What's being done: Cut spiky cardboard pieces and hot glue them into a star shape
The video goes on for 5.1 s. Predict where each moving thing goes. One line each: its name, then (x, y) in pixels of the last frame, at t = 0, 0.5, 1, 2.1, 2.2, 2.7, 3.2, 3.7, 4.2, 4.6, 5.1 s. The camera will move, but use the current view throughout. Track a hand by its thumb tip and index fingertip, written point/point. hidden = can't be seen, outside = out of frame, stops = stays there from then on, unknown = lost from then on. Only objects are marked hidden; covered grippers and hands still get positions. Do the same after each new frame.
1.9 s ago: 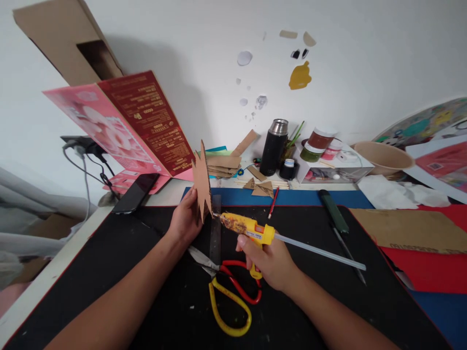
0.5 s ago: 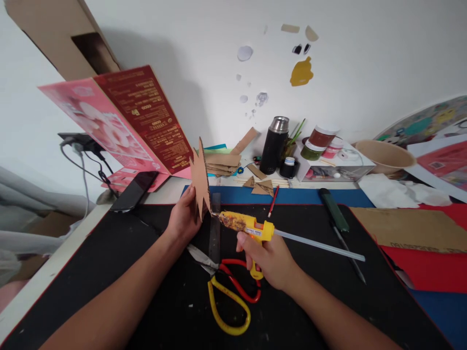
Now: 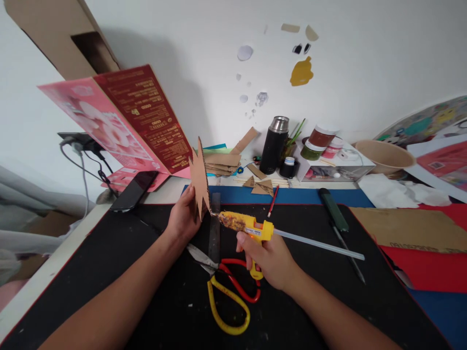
spiky cardboard star: (199, 180) (199, 180) (199, 179) (198, 180) (198, 180) (199, 181) (195, 181) (197, 178) (201, 178) (204, 180) (216, 187)
yellow hot glue gun: (250, 229) (250, 229) (250, 230) (248, 231) (248, 231) (249, 230) (258, 214) (253, 212) (253, 207) (243, 223) (243, 223)
left hand: (197, 185)/(199, 184) (196, 186)/(198, 185) (196, 188)/(199, 184) (194, 188)/(198, 187) (195, 187)/(198, 187) (195, 187)/(198, 187) (193, 189)/(196, 187) (195, 189)/(199, 184) (198, 188)/(198, 185) (199, 188)/(197, 187) (208, 191)/(212, 184)
right hand: (232, 233)/(240, 253) (233, 233)/(239, 252) (232, 234)/(239, 252) (232, 237)/(236, 252) (232, 237)/(236, 252) (234, 235)/(235, 248) (247, 212)/(242, 223) (242, 203)/(238, 219) (247, 193)/(239, 212) (236, 220)/(249, 235) (236, 198)/(233, 217)

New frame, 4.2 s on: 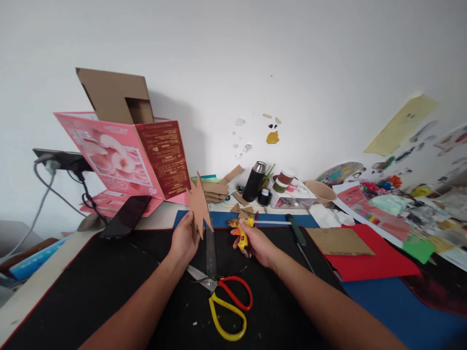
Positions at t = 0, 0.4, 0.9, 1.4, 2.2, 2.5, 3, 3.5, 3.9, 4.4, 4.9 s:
spiky cardboard star: (198, 204) (201, 206) (215, 212) (239, 216) (256, 209) (253, 211) (248, 217) stops
yellow hot glue gun: (243, 228) (238, 245) stops
left hand: (195, 213)/(196, 211) (196, 213)/(194, 212) (209, 216)/(210, 210) (203, 207)/(213, 209) (240, 227)/(237, 229) (242, 237)/(248, 230) (240, 237)/(249, 237) (241, 237)/(249, 240) (241, 238)/(250, 241) (243, 240)/(252, 242) (242, 242)/(252, 244)
right hand: (238, 217)/(231, 234) (231, 240)/(240, 252) (237, 221)/(230, 237) (248, 211)/(249, 232) (264, 207)/(264, 224) (259, 210)/(262, 225) (252, 214)/(255, 228) stops

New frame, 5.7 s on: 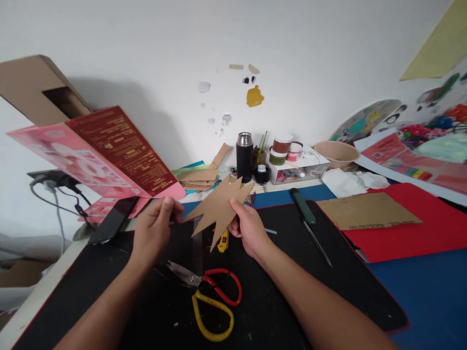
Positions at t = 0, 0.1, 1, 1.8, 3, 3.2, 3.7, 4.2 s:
spiky cardboard star: (220, 205) (217, 206) (198, 195) (205, 192) (209, 196) (211, 198) (207, 200) (196, 198)
left hand: (175, 196)/(182, 209) (185, 197)/(188, 200) (191, 204)/(183, 218) (196, 206)/(190, 225) (198, 205)/(193, 224) (195, 202)/(194, 223) (189, 200)/(196, 196) (191, 205)/(183, 219)
right hand: (229, 197)/(236, 216) (227, 197)/(234, 218) (215, 207)/(213, 226) (214, 207)/(215, 229) (216, 206)/(223, 228) (214, 209)/(224, 230) (218, 204)/(226, 224) (216, 205)/(219, 227)

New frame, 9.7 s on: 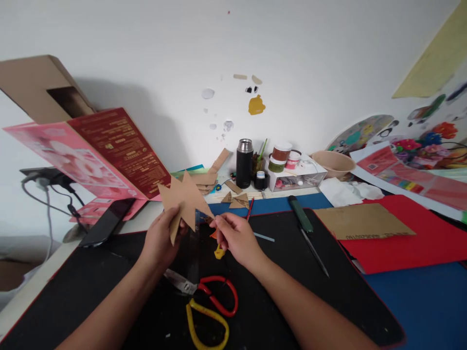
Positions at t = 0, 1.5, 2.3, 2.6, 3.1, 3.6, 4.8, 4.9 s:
spiky cardboard star: (185, 199) (173, 192) (219, 203) (230, 195) (232, 194) (227, 195) (229, 200) (230, 200)
left hand: (190, 217)/(184, 213) (175, 199)/(172, 210) (190, 202)/(198, 219) (204, 213)/(214, 228) (217, 226)/(215, 242) (223, 230)/(215, 239) (216, 229)/(210, 240) (212, 223)/(206, 234)
right hand: (213, 215)/(212, 227) (214, 212)/(212, 229) (225, 204)/(231, 224) (235, 197)/(239, 218) (235, 198)/(238, 219) (230, 203)/(235, 224) (223, 206)/(230, 227) (225, 204)/(233, 224)

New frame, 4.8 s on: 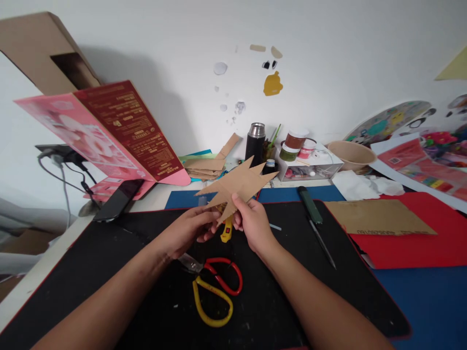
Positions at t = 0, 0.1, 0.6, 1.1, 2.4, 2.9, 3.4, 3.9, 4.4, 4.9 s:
left hand: (224, 213)/(217, 223) (220, 207)/(213, 218) (218, 215)/(223, 206) (219, 217)/(225, 215) (218, 217)/(222, 216) (219, 215)/(221, 215) (218, 215)/(221, 216) (219, 216)/(222, 216) (225, 221)/(226, 214) (221, 216)/(221, 210)

